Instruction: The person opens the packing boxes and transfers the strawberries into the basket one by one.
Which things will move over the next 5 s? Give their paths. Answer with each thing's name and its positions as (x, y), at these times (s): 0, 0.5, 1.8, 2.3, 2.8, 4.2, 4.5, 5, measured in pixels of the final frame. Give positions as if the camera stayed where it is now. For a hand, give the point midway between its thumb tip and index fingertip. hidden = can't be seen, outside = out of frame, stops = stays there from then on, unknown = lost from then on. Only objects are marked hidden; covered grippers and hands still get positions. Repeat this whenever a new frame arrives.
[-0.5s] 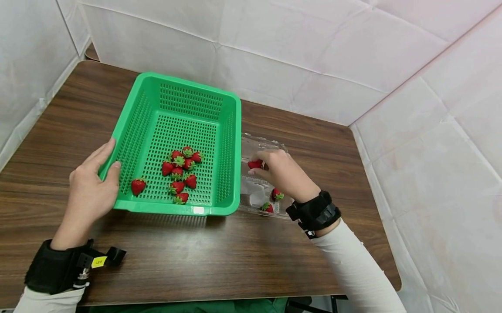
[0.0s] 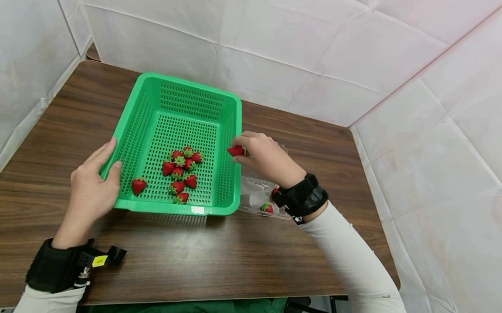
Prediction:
red strawberry: (236, 151) (215, 150) (179, 162) (188, 167) stops
right hand: (235, 158) (216, 154) (196, 167) (197, 163) (234, 164) (268, 203) (266, 206) (265, 209)

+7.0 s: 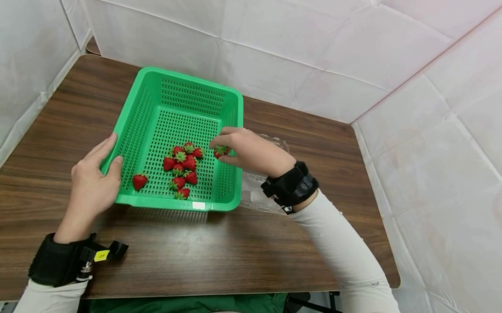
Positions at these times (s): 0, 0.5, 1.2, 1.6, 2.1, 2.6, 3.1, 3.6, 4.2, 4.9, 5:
red strawberry: (221, 151) (196, 156) (167, 169) (168, 175) stops
right hand: (219, 157) (198, 162) (177, 173) (176, 172) (174, 175) (178, 170) (211, 165) (248, 172) (278, 180) (278, 189) (277, 190)

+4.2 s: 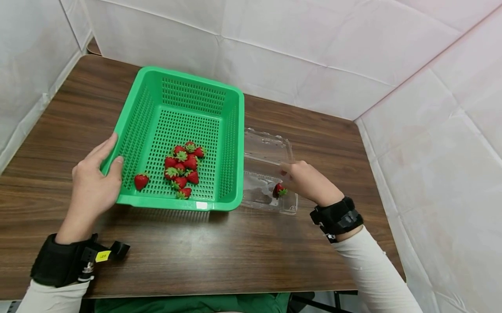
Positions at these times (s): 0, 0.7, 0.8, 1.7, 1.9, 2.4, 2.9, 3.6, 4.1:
red strawberry: (279, 190) (280, 187) (280, 188) (275, 182) (273, 174) (263, 159) (242, 151) (194, 152) (175, 161)
right hand: (280, 178) (280, 187) (279, 189) (275, 183) (273, 176) (260, 162) (241, 153) (195, 155) (183, 165)

